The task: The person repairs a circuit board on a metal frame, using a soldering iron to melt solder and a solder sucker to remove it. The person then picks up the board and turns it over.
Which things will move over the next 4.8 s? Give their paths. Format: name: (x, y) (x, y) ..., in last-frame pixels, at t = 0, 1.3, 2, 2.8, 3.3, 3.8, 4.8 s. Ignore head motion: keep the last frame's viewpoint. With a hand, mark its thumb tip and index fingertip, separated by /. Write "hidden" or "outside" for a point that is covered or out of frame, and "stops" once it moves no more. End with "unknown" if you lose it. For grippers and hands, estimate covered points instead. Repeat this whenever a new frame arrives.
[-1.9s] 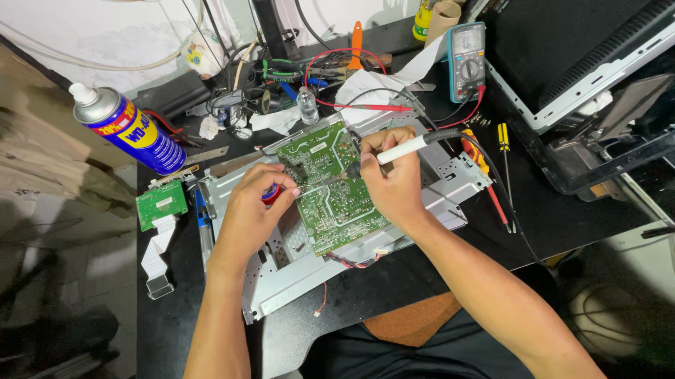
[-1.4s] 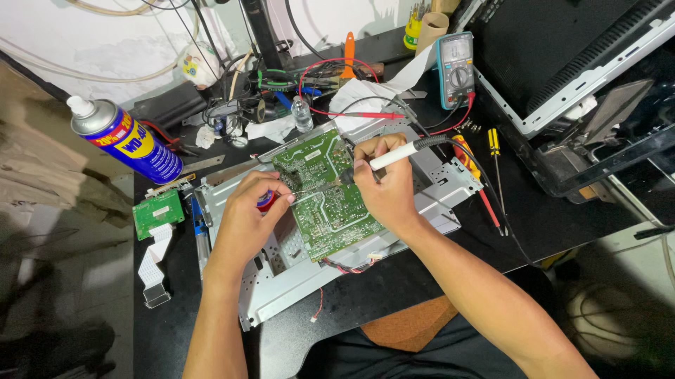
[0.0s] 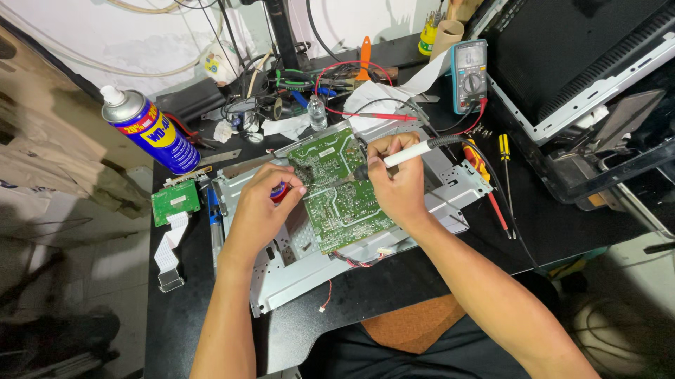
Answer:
white-handled soldering iron: (387, 162) (379, 80) (355, 115) (355, 115) (349, 118) stops
red and blue solder wire spool: (280, 192) (258, 187) (272, 193) (273, 196) (275, 197) stops
left hand: (302, 190)/(298, 183) (274, 182)/(277, 173) (292, 197)/(288, 188) (296, 204)/(291, 194) (296, 204)/(292, 195) (296, 206)/(293, 197) (298, 209)/(296, 197)
right hand: (374, 160)/(392, 153) (381, 76)/(397, 58) (349, 117)/(363, 82) (348, 117)/(357, 86) (344, 122)/(357, 84) stops

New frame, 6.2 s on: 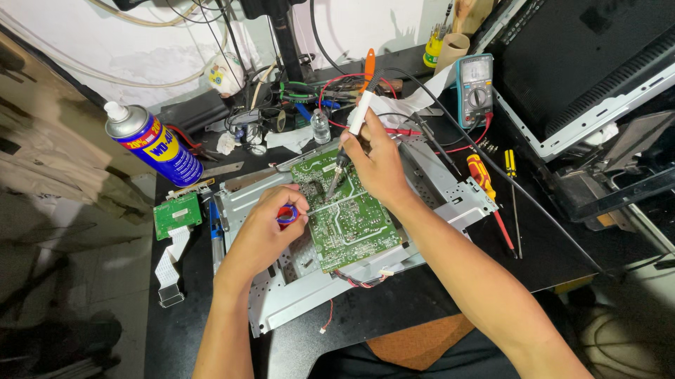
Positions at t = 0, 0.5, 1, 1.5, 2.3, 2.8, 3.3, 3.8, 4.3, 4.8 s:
white-handled soldering iron: (352, 134) (353, 133) (356, 133) (358, 132) (360, 132) (371, 125) (375, 122) stops
red and blue solder wire spool: (287, 214) (276, 207) (259, 200) (252, 192) (255, 194) (251, 194) (242, 193) (240, 195) (234, 184) (235, 185)
left hand: (306, 221)/(304, 209) (296, 210)/(293, 197) (278, 198)/(271, 186) (267, 199)/(254, 174) (267, 200)/(259, 180) (260, 199)/(255, 180) (250, 194)/(240, 175) (249, 203)/(243, 178) (241, 187)/(237, 174) (242, 184)/(242, 178)
right hand: (345, 137)/(357, 101) (347, 137)/(359, 102) (350, 135)/(363, 100) (350, 135)/(364, 98) (352, 135)/(366, 99) (362, 124)/(385, 92) (366, 123)/(387, 90) stops

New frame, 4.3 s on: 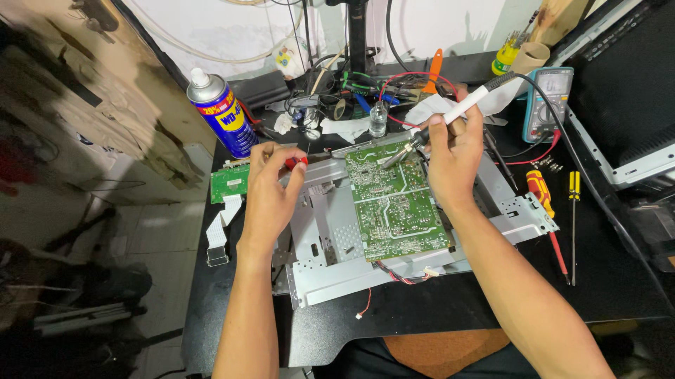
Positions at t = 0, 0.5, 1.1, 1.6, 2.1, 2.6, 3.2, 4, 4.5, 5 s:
white-handled soldering iron: (444, 121) (443, 122) (442, 121) (443, 122) (443, 121) (446, 120) (457, 117) (459, 125) (447, 131) (438, 134)
red and blue solder wire spool: (295, 162) (296, 164) (286, 160) (294, 167) (297, 171) (301, 177) (301, 172) stops
blue and silver solder sucker: (266, 203) (266, 203) (266, 203) (266, 203) (266, 203) (266, 203) (266, 203) (230, 172) (275, 176) (284, 154)
left hand: (301, 166)/(300, 153) (303, 164)/(304, 158) (300, 164)/(289, 146) (311, 168)/(299, 157) (314, 173)/(299, 159) (296, 163)/(292, 159) (257, 181)/(251, 174) (225, 151)/(219, 133) (250, 146)/(264, 132) (275, 147)/(266, 130)
right hand: (435, 119)/(460, 90) (436, 120)/(460, 92) (435, 120)/(458, 93) (435, 121)/(457, 94) (435, 120)/(459, 95) (436, 119)/(460, 93) (448, 116)/(472, 109) (448, 120)/(469, 106) (436, 126)/(454, 107) (427, 133)/(446, 109)

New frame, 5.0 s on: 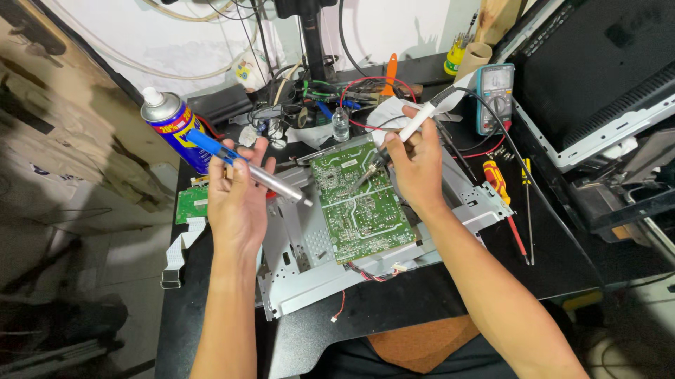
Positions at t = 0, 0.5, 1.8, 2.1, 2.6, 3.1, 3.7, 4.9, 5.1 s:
blue and silver solder sucker: (249, 168) (284, 170) (296, 191) (300, 194) (302, 196) (304, 196) (306, 197) (196, 197) (184, 200)
left hand: (240, 162)/(231, 146) (283, 166)/(268, 150) (300, 196)/(280, 180) (305, 202)/(287, 184) (308, 202)/(289, 187) (310, 202)/(290, 188) (312, 204)/(294, 190) (122, 203)/(196, 203) (129, 208)/(193, 206)

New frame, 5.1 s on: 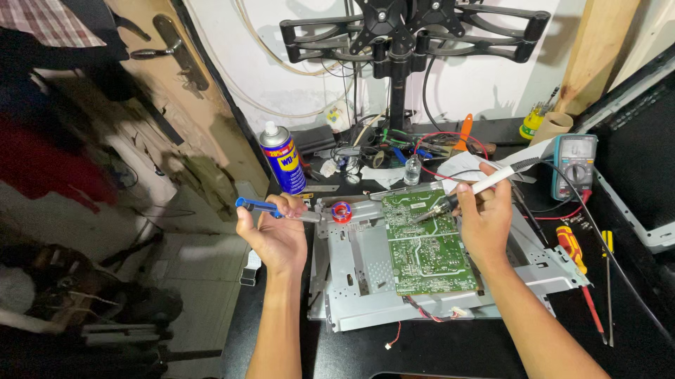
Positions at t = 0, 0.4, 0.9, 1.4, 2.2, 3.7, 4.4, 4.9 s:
blue and silver solder sucker: (280, 212) (270, 210) (272, 211) (271, 207) (343, 211) (366, 237) stops
left hand: (236, 210)/(280, 218) (259, 207)/(273, 207) (262, 205)/(275, 207) (276, 204)/(273, 199) (346, 216)/(339, 191) (372, 244)/(357, 229) stops
right hand: (462, 185)/(481, 166) (461, 187)/(479, 166) (461, 185)/(479, 165) (462, 187)/(482, 167) (450, 192)/(467, 168) stops

